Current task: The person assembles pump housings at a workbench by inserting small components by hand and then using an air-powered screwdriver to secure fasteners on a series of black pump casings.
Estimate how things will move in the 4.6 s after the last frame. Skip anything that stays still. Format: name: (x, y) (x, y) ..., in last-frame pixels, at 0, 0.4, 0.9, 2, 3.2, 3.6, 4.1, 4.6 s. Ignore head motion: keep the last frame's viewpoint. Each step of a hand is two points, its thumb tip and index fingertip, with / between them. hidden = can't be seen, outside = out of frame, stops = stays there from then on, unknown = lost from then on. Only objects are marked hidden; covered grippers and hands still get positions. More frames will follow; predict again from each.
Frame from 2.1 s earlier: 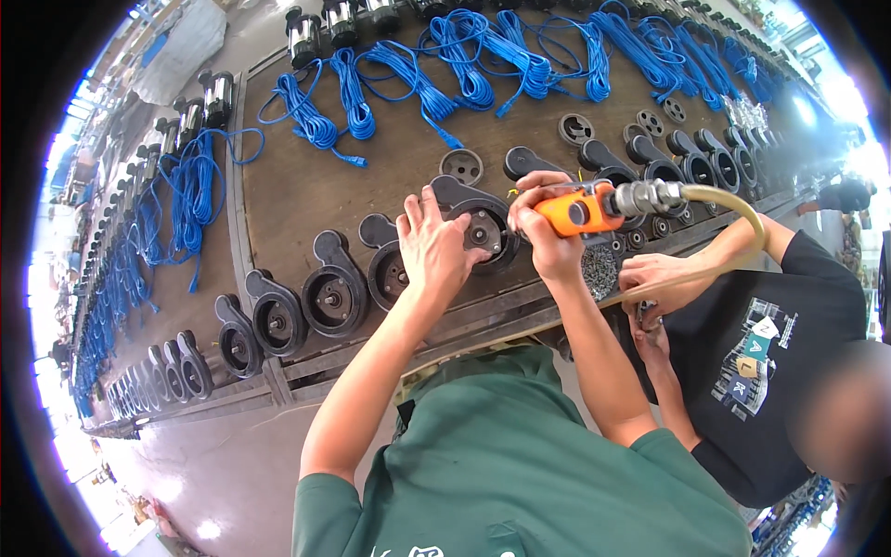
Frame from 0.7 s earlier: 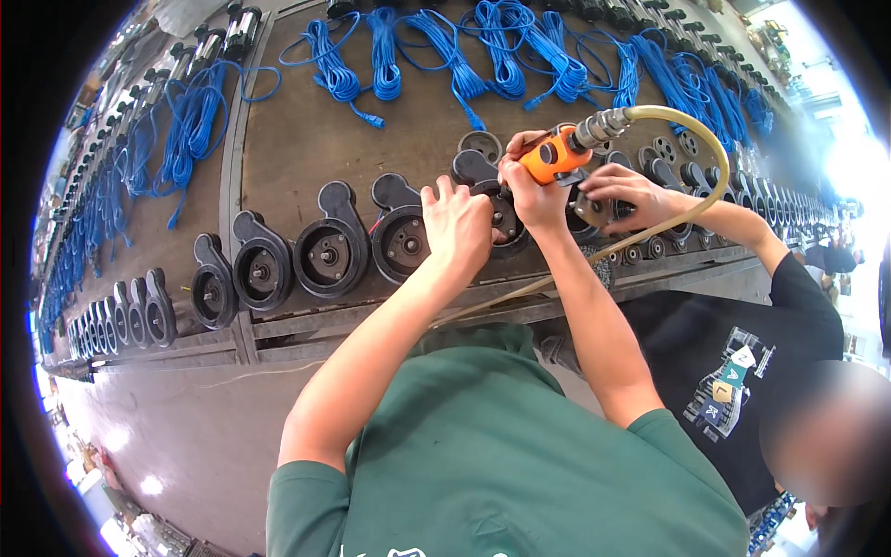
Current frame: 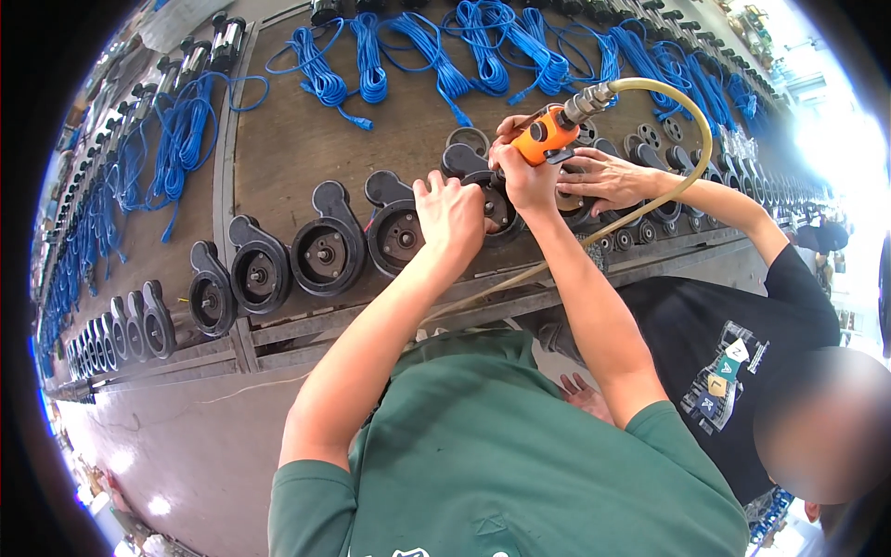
orange pneumatic screwdriver: (547, 135) (525, 127) (573, 151) (573, 183) (563, 208) (554, 196) (536, 197) (544, 192)
left hand: (489, 227)/(468, 210) (486, 219)/(466, 202) (491, 205)/(472, 191) (485, 221)/(469, 205) (484, 234)/(466, 217) (496, 266)/(476, 263) (482, 236)/(480, 245) (478, 228)/(469, 243)
right hand: (496, 145)/(502, 132) (482, 140)/(487, 128) (526, 155)/(533, 140) (529, 180)/(535, 164) (517, 206)/(523, 189) (502, 195)/(504, 175) (485, 202)/(487, 182) (492, 198)/(495, 176)

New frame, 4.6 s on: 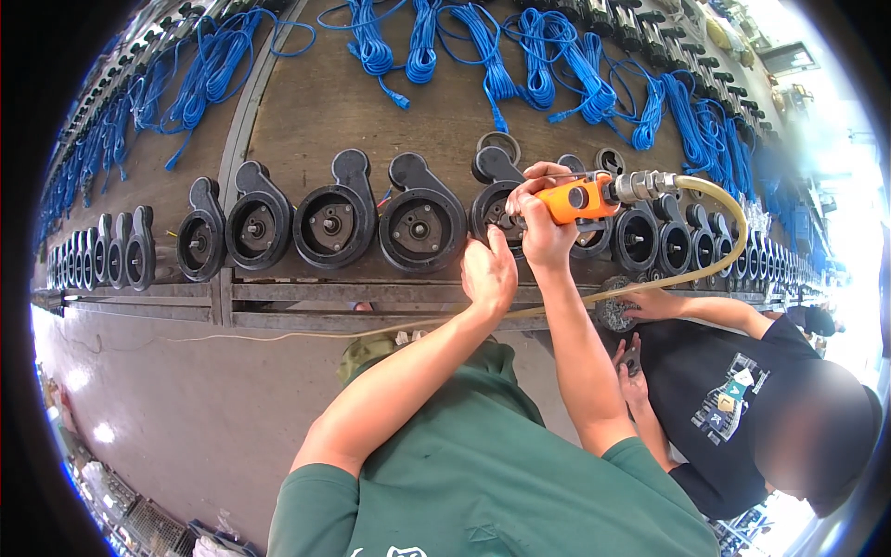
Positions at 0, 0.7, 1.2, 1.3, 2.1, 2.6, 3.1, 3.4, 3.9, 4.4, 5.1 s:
orange pneumatic screwdriver: (578, 199) (616, 217) (631, 237) (634, 238) (589, 222) (550, 199) (540, 202) (563, 200) (604, 220) (597, 229) (595, 170)
left hand: (495, 227)/(481, 241) (496, 247)/(482, 219) (501, 246)/(498, 238) (503, 247)/(500, 239) (483, 244)/(485, 230) (505, 255)/(490, 274) (510, 235)/(498, 252) (506, 234)/(501, 249) (504, 232)/(516, 243) (505, 234)/(516, 245) (520, 231)/(504, 229)
right hand: (524, 194)/(532, 172) (564, 204)/(570, 174) (577, 220)/(588, 195) (579, 221)/(591, 196) (539, 208)/(547, 192) (493, 203)/(501, 184) (486, 204)/(493, 188) (508, 196)/(512, 167) (556, 209)/(562, 187) (548, 219)/(553, 203) (544, 164)/(550, 143)

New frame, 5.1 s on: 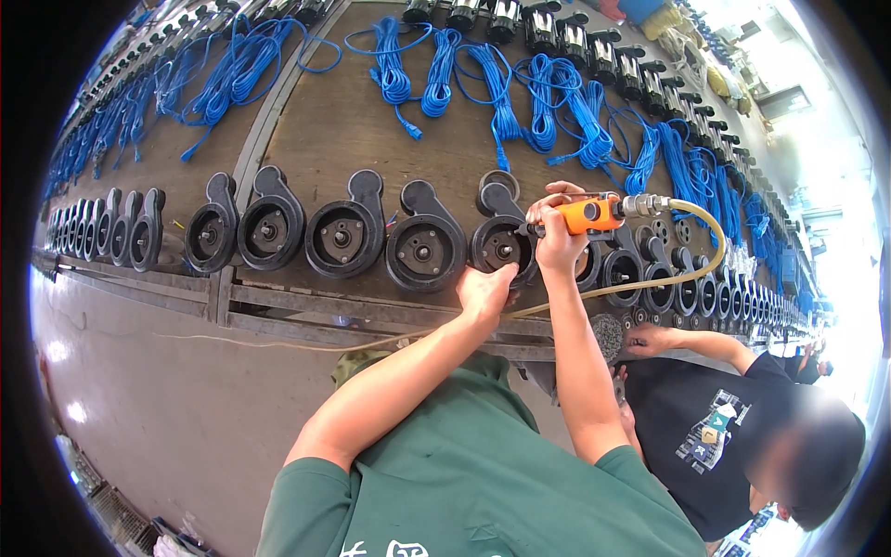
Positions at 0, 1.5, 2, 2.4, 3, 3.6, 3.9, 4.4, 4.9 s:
orange pneumatic screwdriver: (589, 214) (656, 309) (642, 261) (649, 237) (628, 226) (650, 268) (647, 272) (649, 270) (629, 246)
left hand: (515, 266)/(500, 263) (557, 273)/(568, 241) (558, 278)/(547, 256) (557, 275)/(546, 254) (555, 273)/(546, 254) (555, 276)/(545, 254) (555, 277)/(545, 254) (560, 287)/(555, 229) (559, 290)/(547, 232)
right hand: (544, 206)/(551, 187) (626, 281)/(634, 273) (608, 250)/(615, 235) (615, 226)/(621, 213) (591, 221)/(605, 207) (615, 259)/(621, 244) (613, 261)/(619, 247) (610, 257)/(617, 239) (588, 238)/(596, 222)

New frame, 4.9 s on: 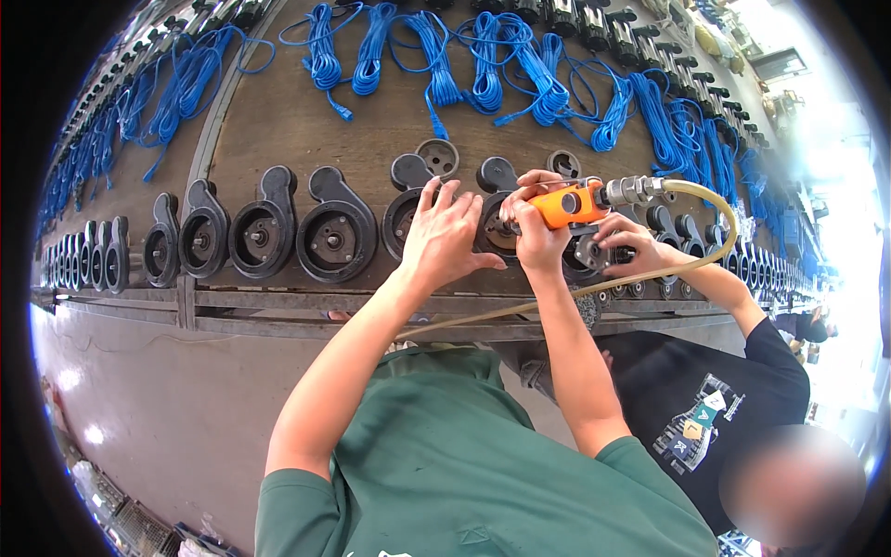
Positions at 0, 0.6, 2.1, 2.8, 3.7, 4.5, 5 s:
orange pneumatic screwdriver: (569, 206) (551, 208) (584, 193) (569, 187) (591, 194) (575, 204) (583, 193)
left hand: (497, 263)/(477, 197) (496, 258)/(479, 197) (495, 261)/(475, 198) (492, 262)/(472, 199) (493, 260)/(476, 197) (699, 230)/(687, 222) (698, 209)/(687, 194)
right hand: (514, 200)/(524, 180) (500, 204)/(507, 183) (539, 185)/(544, 171) (521, 195)/(518, 175) (544, 185)/(548, 167) (534, 214)/(540, 194) (545, 197)/(554, 176)

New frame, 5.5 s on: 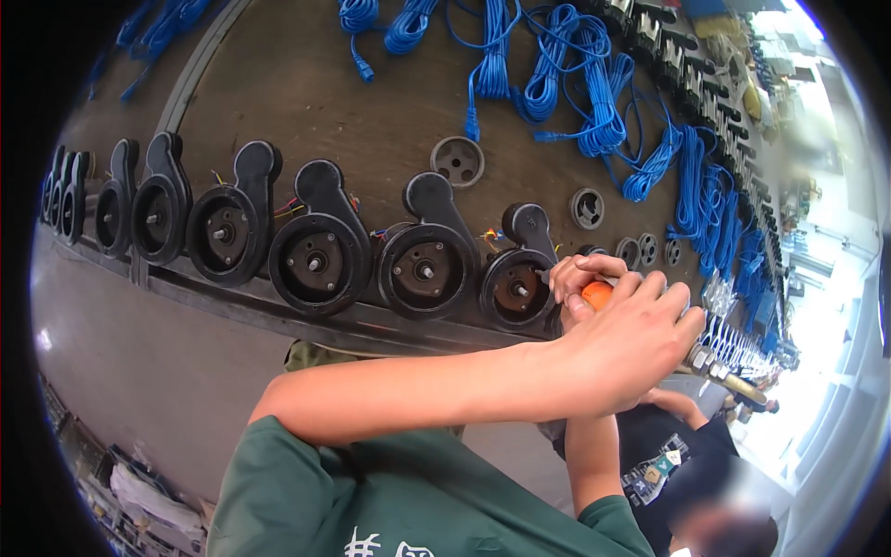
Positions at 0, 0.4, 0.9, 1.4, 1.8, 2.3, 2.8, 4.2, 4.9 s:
orange pneumatic screwdriver: (601, 297) (606, 308) (645, 370) (672, 362) (690, 355) (609, 360) (586, 361) (608, 522) (634, 509)
left hand: (682, 398)/(673, 328) (708, 368)/(680, 355) (714, 441)/(708, 428) (712, 395)/(748, 363) (573, 291)/(593, 244) (472, 345)/(496, 305) (476, 337)/(497, 300) (568, 370)/(563, 367) (556, 393)/(577, 385)
right hand: (566, 290)/(586, 258) (571, 300)/(588, 285) (615, 356)/(647, 325) (693, 258)/(701, 238) (666, 317)/(686, 296) (579, 327)/(596, 314) (552, 325)/(572, 311) (600, 498)/(619, 492) (621, 479)/(641, 473)

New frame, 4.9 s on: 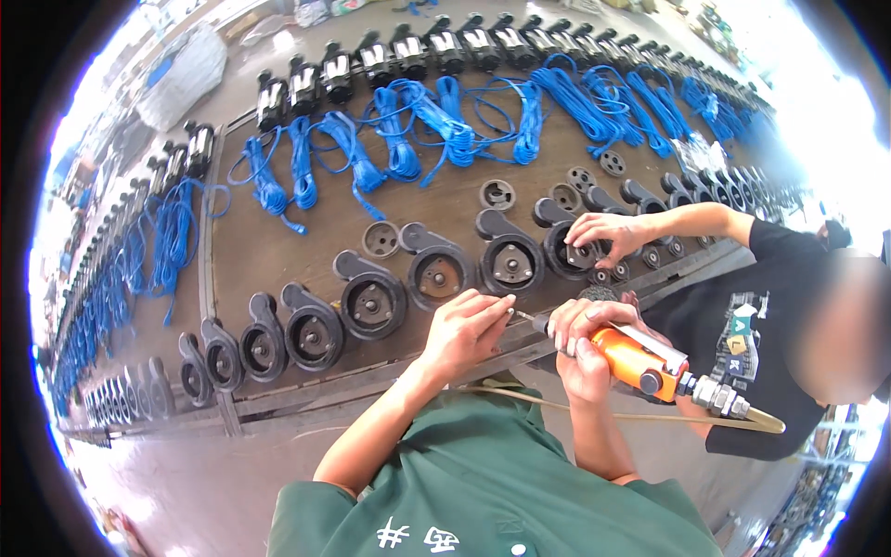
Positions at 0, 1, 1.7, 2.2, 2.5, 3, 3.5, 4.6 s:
orange pneumatic screwdriver: (633, 361) (581, 333) (589, 315) (578, 316) (533, 279) (500, 234) (471, 225) (592, 279)
small metal screw: (511, 311) (468, 322) (463, 314) (464, 315) (453, 276) hidden hidden hidden
left hand: (506, 318)/(513, 298) (464, 332)/(467, 315) (458, 322)/(459, 306) (459, 325)/(458, 310) (450, 292)/(450, 279) (449, 278)/(443, 269) (461, 312)/(434, 282) (467, 291)/(459, 268)
right hand: (577, 337)/(594, 317) (518, 331)/(522, 302) (529, 316)/(537, 281) (519, 311)/(528, 279) (481, 271)/(487, 244) (456, 240)/(455, 227) (436, 241)/(439, 227) (548, 264)/(554, 243)

